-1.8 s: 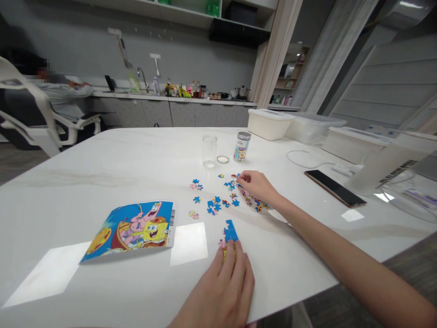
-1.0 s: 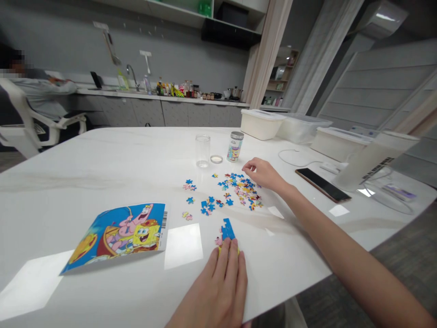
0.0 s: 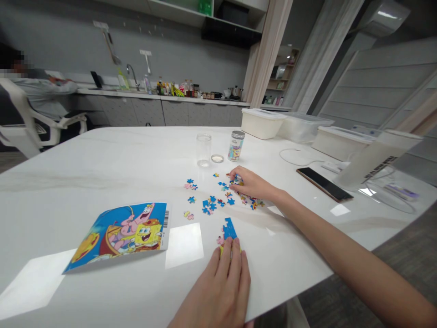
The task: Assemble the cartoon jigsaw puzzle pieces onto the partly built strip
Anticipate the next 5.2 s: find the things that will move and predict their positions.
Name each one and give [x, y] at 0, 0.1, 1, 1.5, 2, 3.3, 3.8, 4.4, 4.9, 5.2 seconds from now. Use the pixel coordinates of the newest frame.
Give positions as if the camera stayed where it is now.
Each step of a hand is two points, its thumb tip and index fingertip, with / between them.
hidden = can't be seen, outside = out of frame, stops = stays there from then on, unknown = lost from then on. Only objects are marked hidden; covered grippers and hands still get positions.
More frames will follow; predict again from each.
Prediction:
white and blue patterned puzzle piece: [232, 179] [232, 181] [220, 223] stops
left hand: [247, 306]/[245, 254] [246, 305]/[245, 255] [254, 309]/[246, 253] [255, 311]/[246, 254] [255, 309]/[246, 256] [255, 311]/[246, 256] [256, 313]/[246, 256] [255, 313]/[246, 256] [253, 308]/[245, 255] [254, 305]/[247, 256]
right hand: [232, 186]/[230, 183] [232, 185]/[232, 184] [218, 219]/[217, 220] [217, 218]/[215, 220] [217, 221]/[215, 221] [218, 216]/[212, 222] [221, 216]/[214, 219] [221, 207]/[216, 215] [246, 163]/[238, 160] [258, 161]/[251, 156]

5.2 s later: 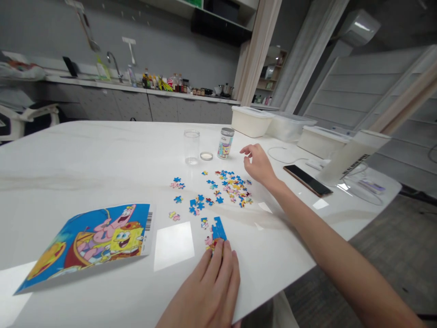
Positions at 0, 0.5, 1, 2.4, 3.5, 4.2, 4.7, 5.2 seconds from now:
pink cartoon face puzzle piece: hidden hidden [248, 194] [207, 235] [208, 225] [208, 228] [207, 233] [208, 234]
left hand: [242, 306]/[235, 256] [233, 302]/[234, 258] [234, 299]/[233, 258] [241, 310]/[235, 257] stops
right hand: [247, 159]/[240, 154] [245, 178]/[246, 180] [249, 199]/[251, 194] [206, 234]/[204, 235] [206, 224]/[204, 223] [209, 222]/[207, 225] [213, 231]/[208, 238] [212, 228]/[206, 234]

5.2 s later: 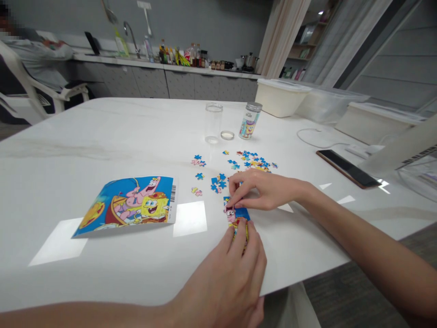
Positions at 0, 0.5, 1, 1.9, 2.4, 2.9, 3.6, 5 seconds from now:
right hand: [235, 206]/[228, 211] [237, 213]/[230, 219] [233, 201]/[222, 202] [230, 196]/[225, 205] [232, 198]/[225, 205] [231, 212]/[228, 209] [231, 206]/[227, 211] [229, 205]/[225, 208]

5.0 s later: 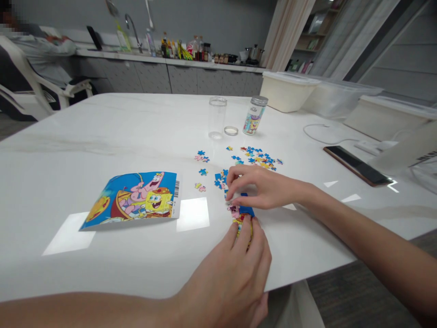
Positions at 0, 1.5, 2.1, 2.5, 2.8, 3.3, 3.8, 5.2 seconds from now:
right hand: [233, 201]/[229, 204] [238, 209]/[231, 213] [238, 211]/[234, 210] [239, 212]/[237, 209] [241, 211]/[237, 218] [244, 211]/[238, 221] [230, 190]/[229, 190] [233, 185]/[232, 184]

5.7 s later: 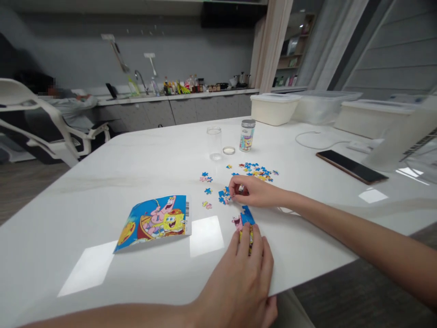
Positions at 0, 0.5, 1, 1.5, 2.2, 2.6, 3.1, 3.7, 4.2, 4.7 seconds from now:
white and blue patterned puzzle piece: [232, 199] [230, 207] [231, 212] [237, 214] stops
right hand: [235, 198]/[234, 198] [234, 211]/[228, 209] [234, 214]/[231, 213] [236, 179]/[234, 181] [249, 165]/[246, 164] [249, 168]/[245, 164] [246, 174]/[240, 170] [247, 171]/[241, 170] [260, 164]/[255, 166] [279, 166]/[273, 167]

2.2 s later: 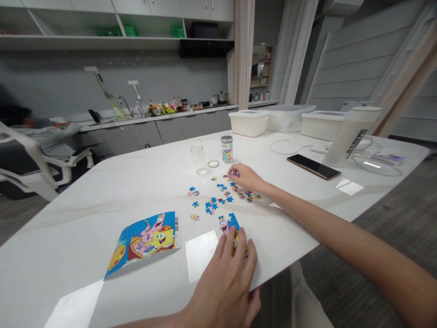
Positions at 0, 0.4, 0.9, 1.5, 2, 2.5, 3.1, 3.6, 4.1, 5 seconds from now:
small multicolored puzzle piece: hidden hidden hidden hidden hidden hidden hidden hidden [238, 180] [221, 196]
right hand: [231, 176]/[229, 175] [232, 178]/[228, 175] [229, 184]/[224, 182] [230, 181]/[225, 181] [241, 173]/[237, 176] [258, 173]/[253, 174] [253, 174]/[254, 180] [252, 178]/[248, 178] [238, 182]/[237, 181] [223, 198]/[220, 199]

